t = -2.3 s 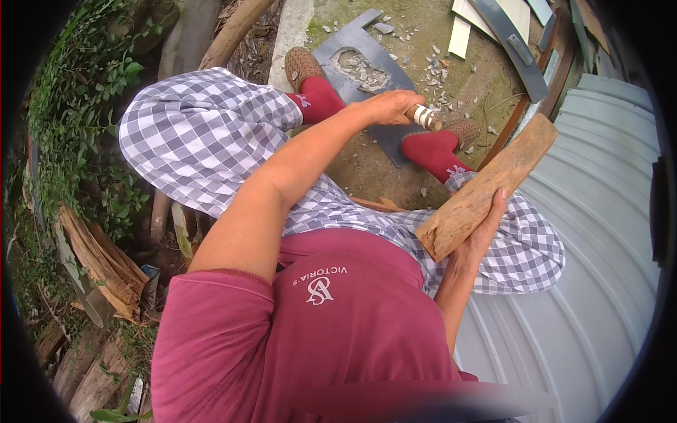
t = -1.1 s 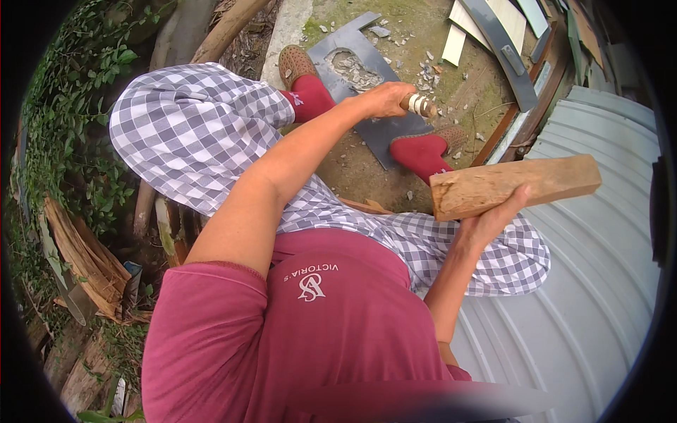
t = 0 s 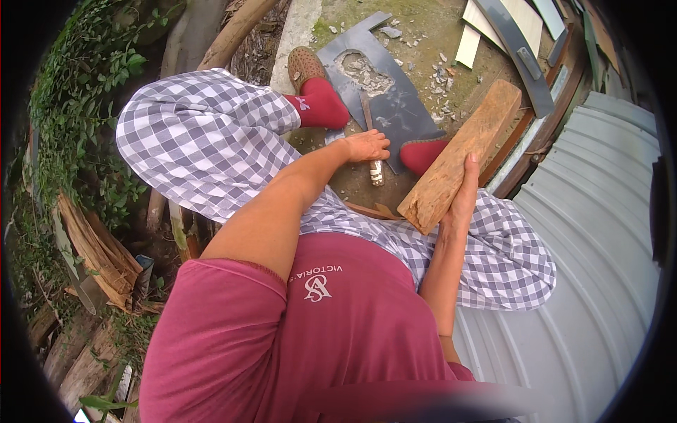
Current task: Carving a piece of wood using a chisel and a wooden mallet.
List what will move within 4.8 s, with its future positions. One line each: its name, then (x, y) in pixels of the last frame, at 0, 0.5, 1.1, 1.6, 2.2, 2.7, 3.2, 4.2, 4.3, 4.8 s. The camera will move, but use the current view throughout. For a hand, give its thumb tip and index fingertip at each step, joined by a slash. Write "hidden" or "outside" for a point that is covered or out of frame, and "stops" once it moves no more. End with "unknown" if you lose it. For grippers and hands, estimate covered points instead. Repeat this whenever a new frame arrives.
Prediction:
chisel with banded wooden handle: (372, 143) (405, 134) (406, 139) (411, 120) (411, 129) (415, 112) (409, 106) (412, 103) (415, 102) (408, 124)
wooden block mallet: (462, 157) (464, 157) (464, 158) (462, 157) (463, 159) (440, 155) (431, 152) (579, 219) (511, 173) (469, 163)
left hand: (378, 156)/(381, 157) (401, 139)/(408, 131) (401, 145)/(413, 138) (403, 128)/(416, 115) (412, 133)/(415, 125) (413, 119)/(416, 110) (413, 114)/(416, 105) (411, 111)/(412, 101) (412, 111)/(415, 102) (408, 129)/(410, 120)
right hand: (474, 155)/(454, 147) (480, 154)/(459, 145) (478, 155)/(458, 147) (477, 154)/(456, 147) (475, 162)/(457, 151) (445, 159)/(435, 149) (448, 152)/(423, 153) (596, 237)/(583, 200) (510, 178)/(507, 167) (489, 161)/(462, 155)

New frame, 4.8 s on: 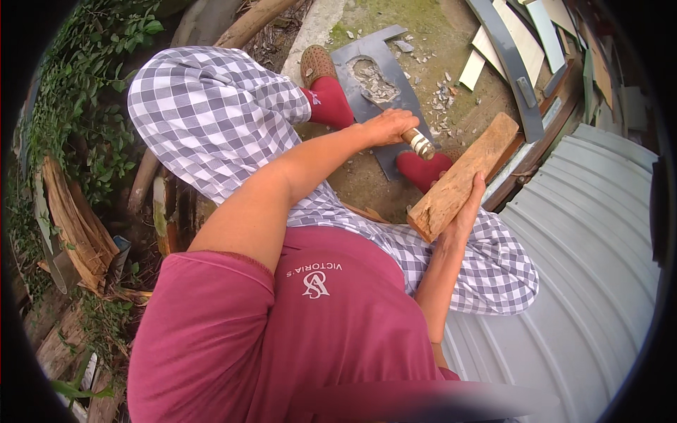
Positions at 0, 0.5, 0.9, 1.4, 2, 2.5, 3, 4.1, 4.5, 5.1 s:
chisel with banded wooden handle: (408, 134) (389, 142) (397, 70) (344, 39) (335, 38) (355, 32) (367, 36) (364, 37) (329, 39) (340, 44)
wooden block mallet: (464, 176) (454, 173) (457, 178) (449, 178) (445, 177) (470, 96) (425, 4) (490, 50) (428, 68) (454, 165)
left hand: (407, 139)/(410, 131) (391, 150)/(397, 147) (405, 79)/(399, 64) (358, 33)/(342, 30) (348, 32)/(328, 30) (369, 33)/(348, 27) (379, 41)/(362, 31) (377, 40)/(358, 31) (343, 35)/(321, 32) (356, 41)/(332, 36)
right hand: (484, 175)/(458, 167) (473, 174)/(448, 168) (478, 178)/(451, 170) (471, 175)/(445, 168) (467, 173)/(441, 168) (476, 92)/(463, 95) (439, 33)/outside outside (428, 85)/(438, 55) (462, 169)/(455, 161)

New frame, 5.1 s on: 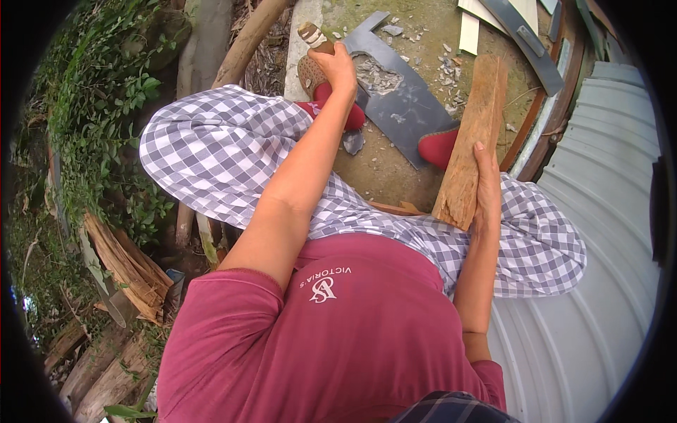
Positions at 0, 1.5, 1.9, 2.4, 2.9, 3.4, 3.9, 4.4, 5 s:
chisel with banded wooden handle: (326, 49) (439, 110) (429, 126) (430, 127) (422, 134) (425, 87) stops
wooden block mallet: (472, 142) (488, 139) (499, 145) (490, 142) (491, 155) (453, 139) (610, 195) stops
left hand: (340, 42)/(316, 44) (449, 123)/(450, 99) (430, 134)/(436, 121) (435, 134)/(437, 126) (426, 138)/(429, 131) (431, 96)/(431, 82) (427, 92)/(424, 80) (430, 98)/(427, 85) (427, 97)/(425, 86)
right hand: (479, 144)/(473, 137) (490, 145)/(486, 133) (505, 147)/(496, 140) (499, 143)/(491, 136) (504, 155)/(484, 155) (456, 153)/(468, 144) (607, 193)/(602, 174) (621, 197)/(606, 171) (608, 187)/(595, 165)

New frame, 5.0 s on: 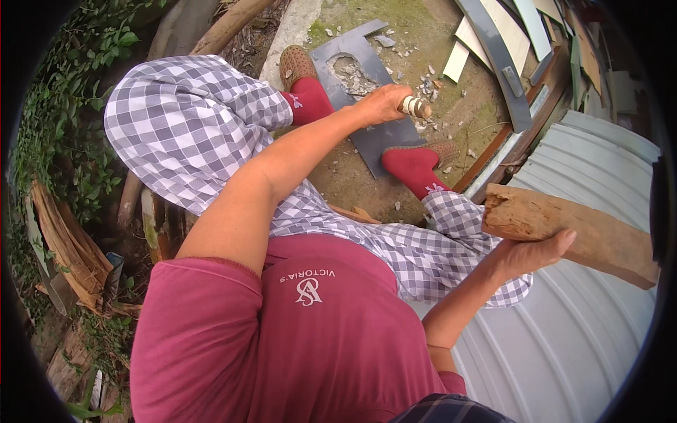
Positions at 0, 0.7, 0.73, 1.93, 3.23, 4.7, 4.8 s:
chisel with banded wooden handle: (403, 104) (407, 130) (406, 133) (336, 197) (336, 76) (333, 7) (321, 0)
wooden block mallet: (570, 232) (475, 175) (475, 174) (474, 177) (464, 174) (458, 169) (456, 168)
left hand: (407, 114)/(408, 103) (415, 140)/(415, 130) (412, 141)/(413, 132) (350, 187)/(358, 185) (345, 93)/(350, 79) (357, 2)/outside outside
right hand: (567, 225)/(555, 204) (481, 176)/(469, 167) (480, 176)/(468, 167) (483, 179)/(467, 165) (480, 175)/(459, 162) (475, 170)/(452, 159) (474, 168)/(452, 158)

